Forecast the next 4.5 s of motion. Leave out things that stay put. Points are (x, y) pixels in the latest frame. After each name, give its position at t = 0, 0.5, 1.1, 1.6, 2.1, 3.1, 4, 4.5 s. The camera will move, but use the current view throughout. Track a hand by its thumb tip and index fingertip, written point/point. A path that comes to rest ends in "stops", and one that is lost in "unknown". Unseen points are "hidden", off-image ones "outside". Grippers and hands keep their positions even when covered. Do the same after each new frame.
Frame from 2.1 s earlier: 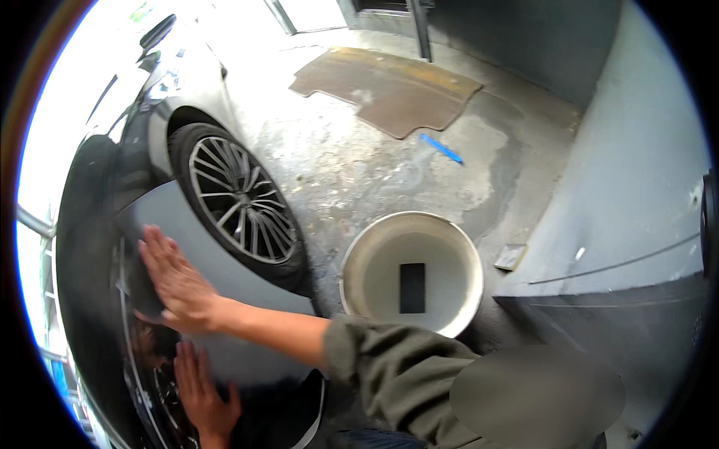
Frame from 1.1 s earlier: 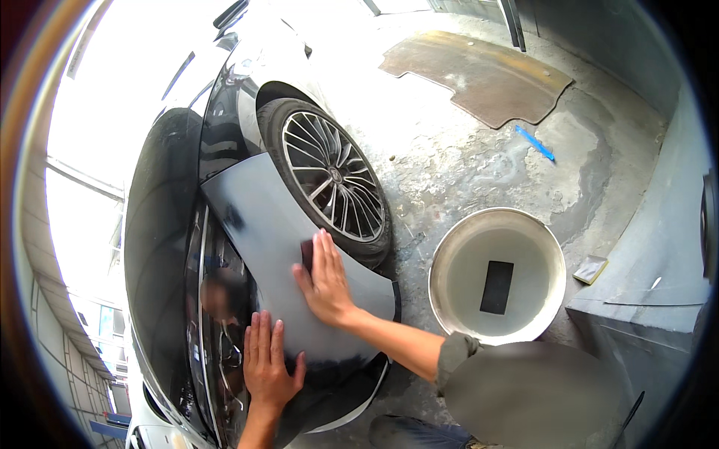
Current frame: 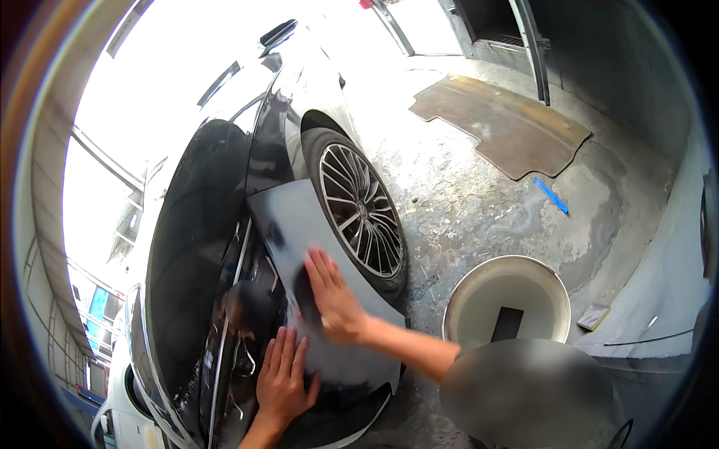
black sandpaper sheet: (310, 292) (297, 285) (293, 292) (309, 296) (317, 263) (345, 271) (367, 355) (342, 381)
left hand: (314, 376)/(302, 341) (315, 373)/(304, 339) (309, 371)/(302, 342) (306, 370)/(301, 353) (303, 373)/(301, 355) (297, 374)/(297, 353) (295, 372)/(297, 350) (310, 365)/(305, 334)
right hand: (300, 309)/(311, 256) (299, 298)/(290, 246) (300, 305)/(277, 258) (303, 314)/(308, 263) (302, 285)/(323, 238) (325, 272)/(353, 255) (353, 356)/(380, 336) (329, 385)/(347, 353)

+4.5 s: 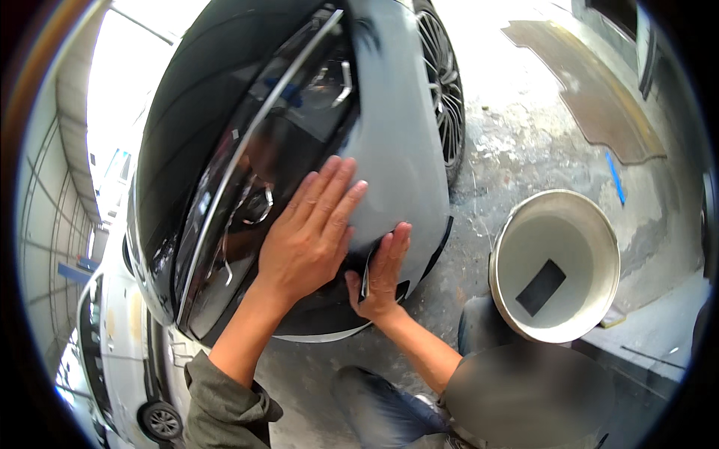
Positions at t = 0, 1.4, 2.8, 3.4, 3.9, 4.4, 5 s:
black sandpaper sheet: (370, 267) (298, 330) (381, 249) (340, 310) (373, 320) (533, 250) (490, 271)
left hand: (341, 233)/(354, 186) (272, 326)/(263, 305) (226, 327)/(219, 304) (227, 325)/(219, 301) (229, 329)/(222, 305) (266, 331)/(262, 312) (284, 323)/(314, 302)
right hand: (349, 268)/(390, 232) (309, 321)/(267, 310) (351, 252)/(401, 242) (342, 316)/(357, 290) (365, 325)/(381, 301) (535, 248)/(527, 248) (488, 262)/(467, 262)

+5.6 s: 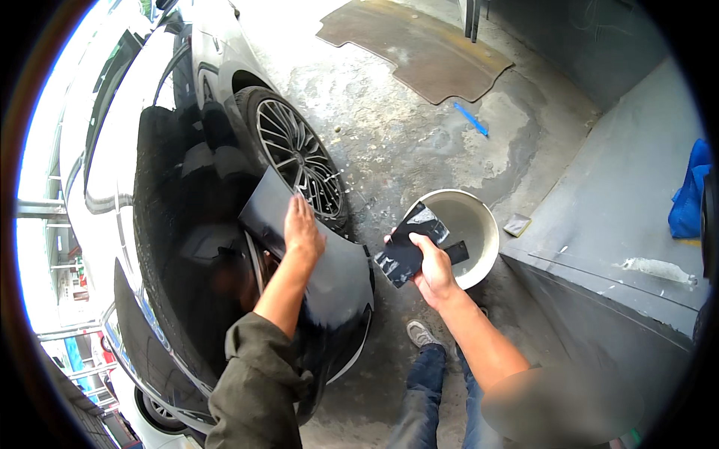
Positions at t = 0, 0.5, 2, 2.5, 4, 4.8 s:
black sandpaper sheet: (410, 244) (354, 232) (282, 235) (288, 205) (311, 211) (288, 196)
left hand: (323, 236)/(308, 201) (271, 293)/(265, 244) (174, 262)/(166, 226) (171, 265)/(162, 229) (166, 269)/(155, 230) (167, 270)/(155, 231)
right hand: (413, 234)/(393, 232) (355, 235)/(356, 224) (237, 255)/(262, 212) (257, 197)/(278, 175) (290, 212)/(293, 196) (269, 193)/(274, 173)

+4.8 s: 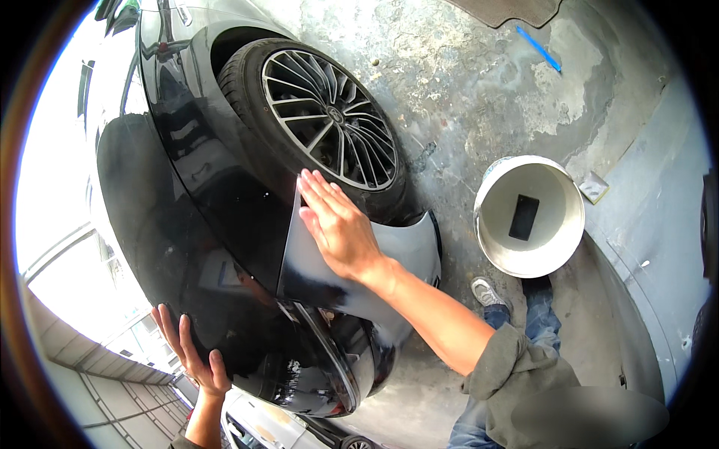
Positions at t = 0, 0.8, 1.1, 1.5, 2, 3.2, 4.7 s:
black sandpaper sheet: (331, 211) (346, 257) (323, 221) hidden hidden (337, 278) (337, 263)
right hand: (303, 214)/(303, 180) (329, 283)/(322, 243) (312, 240)/(312, 206) (307, 225)/(306, 193) (307, 210)/(306, 184) (297, 286)/(296, 250) (318, 298)/(306, 264)

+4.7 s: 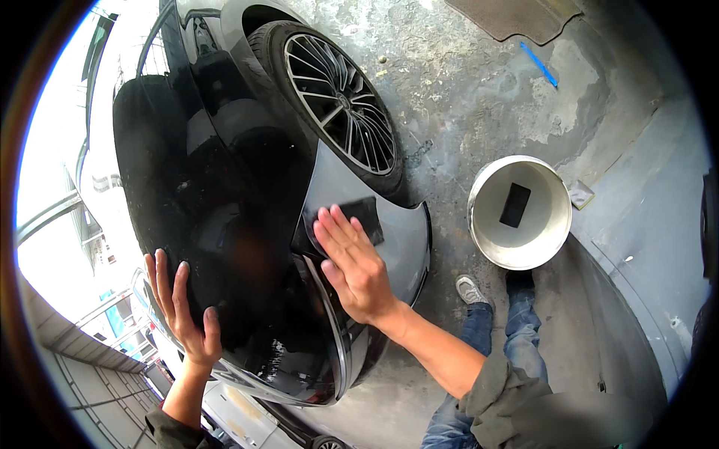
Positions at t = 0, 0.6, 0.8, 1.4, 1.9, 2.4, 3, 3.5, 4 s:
black sandpaper sheet: (348, 224) (340, 225) (363, 244) (351, 241) (377, 226) (335, 171) (404, 190) (370, 189) (360, 202)
right hand: (325, 260)/(317, 223) (323, 269)/(307, 232) (344, 275)/(337, 238) (316, 273)/(315, 230) (333, 257)/(353, 204) (327, 169)/(328, 150) (396, 165)/(392, 164) (333, 156)/(349, 164) (334, 158)/(334, 167)

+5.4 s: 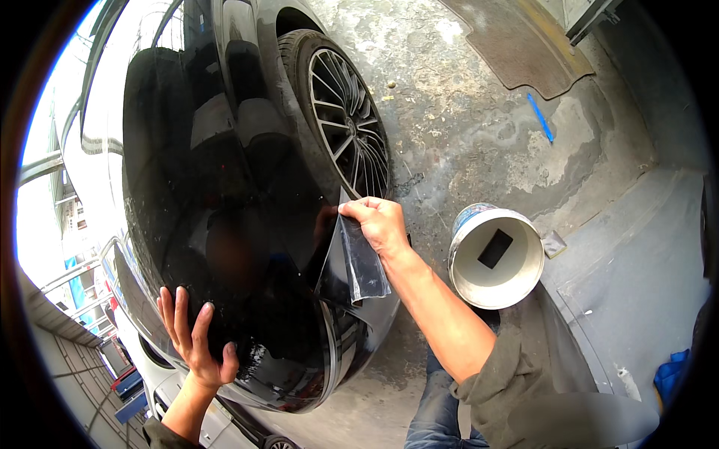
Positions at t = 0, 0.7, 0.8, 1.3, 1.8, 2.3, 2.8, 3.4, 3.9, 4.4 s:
black sandpaper sheet: (364, 256) (366, 251) (362, 239) (368, 227) (365, 249) (367, 232) (363, 236) (344, 320) (357, 278) (350, 292)
right hand: (339, 206)/(339, 211) (350, 198)/(345, 207) (347, 188)/(344, 197) (348, 183)/(337, 188) (344, 199)/(344, 205) (350, 186)/(344, 196) (346, 189)/(346, 199) (327, 265)/(331, 271) (335, 222)/(344, 222) (325, 253)/(332, 251)

